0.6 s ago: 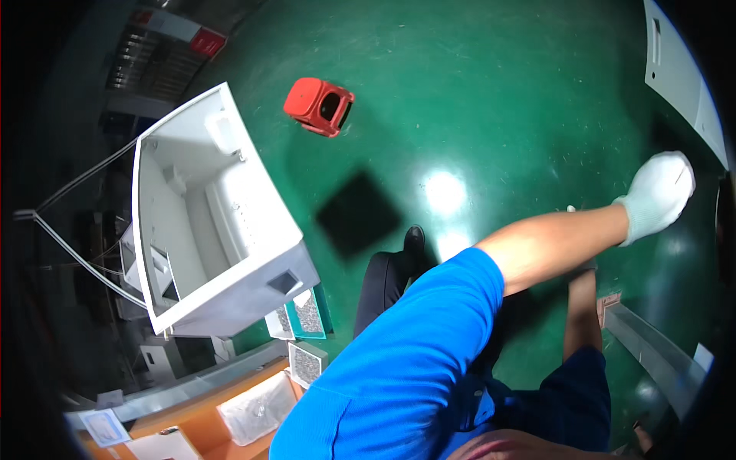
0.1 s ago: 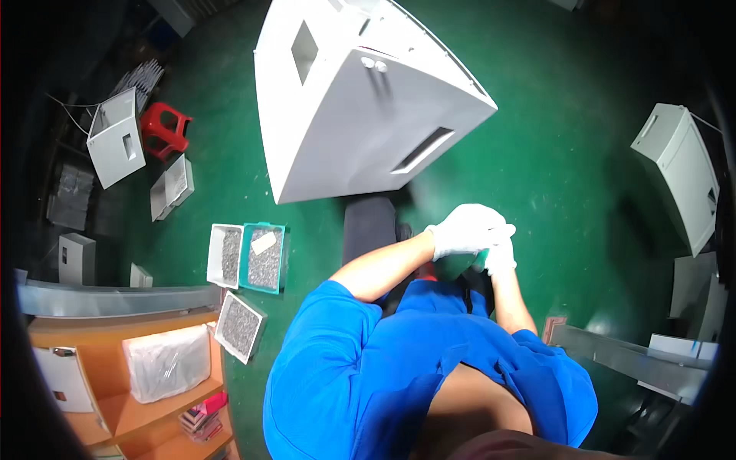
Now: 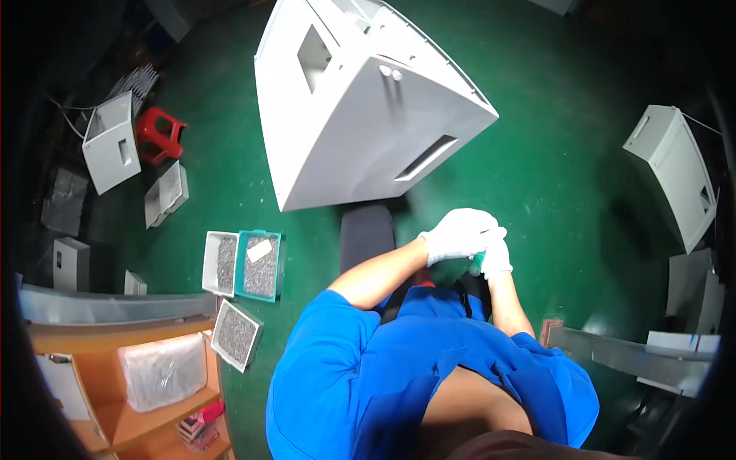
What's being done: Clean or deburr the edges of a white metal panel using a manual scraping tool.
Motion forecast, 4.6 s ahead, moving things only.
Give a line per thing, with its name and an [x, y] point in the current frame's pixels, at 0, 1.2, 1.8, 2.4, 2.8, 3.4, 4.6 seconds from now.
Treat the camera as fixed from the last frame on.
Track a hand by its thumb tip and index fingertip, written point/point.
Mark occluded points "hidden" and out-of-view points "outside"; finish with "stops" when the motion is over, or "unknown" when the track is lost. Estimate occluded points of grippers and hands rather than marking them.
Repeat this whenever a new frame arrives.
white metal cabinet: [359, 106] [359, 106] [411, 83] [454, 76] [444, 84] [446, 93] [509, 79]
green-handled scraper: [477, 262] hidden [531, 171] [536, 250] [543, 258] [496, 270] [578, 187]
left hand: [495, 242]/[497, 237] [417, 102]/[397, 66] [457, 130]/[435, 72] [476, 185]/[487, 145] [462, 165]/[478, 140] [472, 155]/[486, 137] [428, 92]/[423, 87]
right hand: [494, 224]/[486, 223] [364, 168]/[362, 142] [533, 139]/[499, 113] [556, 226]/[547, 215] [561, 237]/[552, 227] [499, 270]/[490, 262] [576, 198]/[575, 192]

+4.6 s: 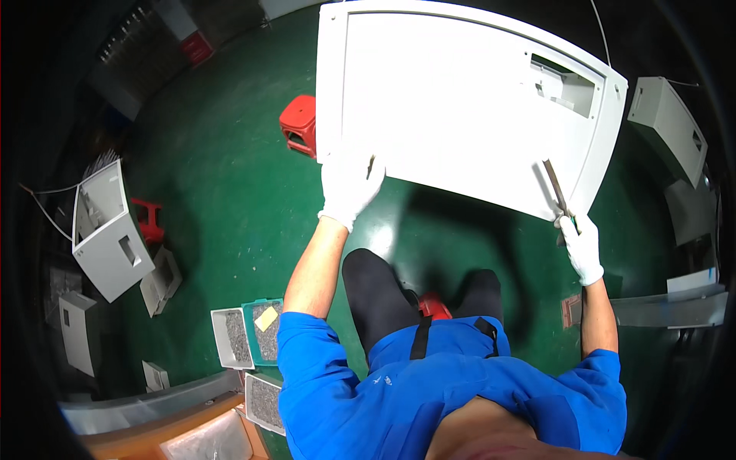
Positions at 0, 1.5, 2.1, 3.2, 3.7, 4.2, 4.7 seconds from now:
white metal cabinet: [460, 103] [477, 124] [461, 129] [497, 113] [517, 112] [534, 116] [534, 85]
green-handled scraper: [561, 205] [457, 172] [411, 175] [436, 130] [479, 145] [425, 174] [540, 150]
left hand: [380, 160]/[373, 155] [366, 110]/[341, 100] [355, 105]/[350, 105] [392, 75]/[382, 78] [428, 70]/[396, 58] [451, 67]/[418, 54] [451, 60]/[423, 53]
right hand: [562, 218]/[558, 210] [474, 182]/[479, 179] [412, 157]/[422, 137] [425, 117]/[428, 90] [494, 156]/[493, 144] [448, 180]/[447, 173] [545, 167]/[546, 148]

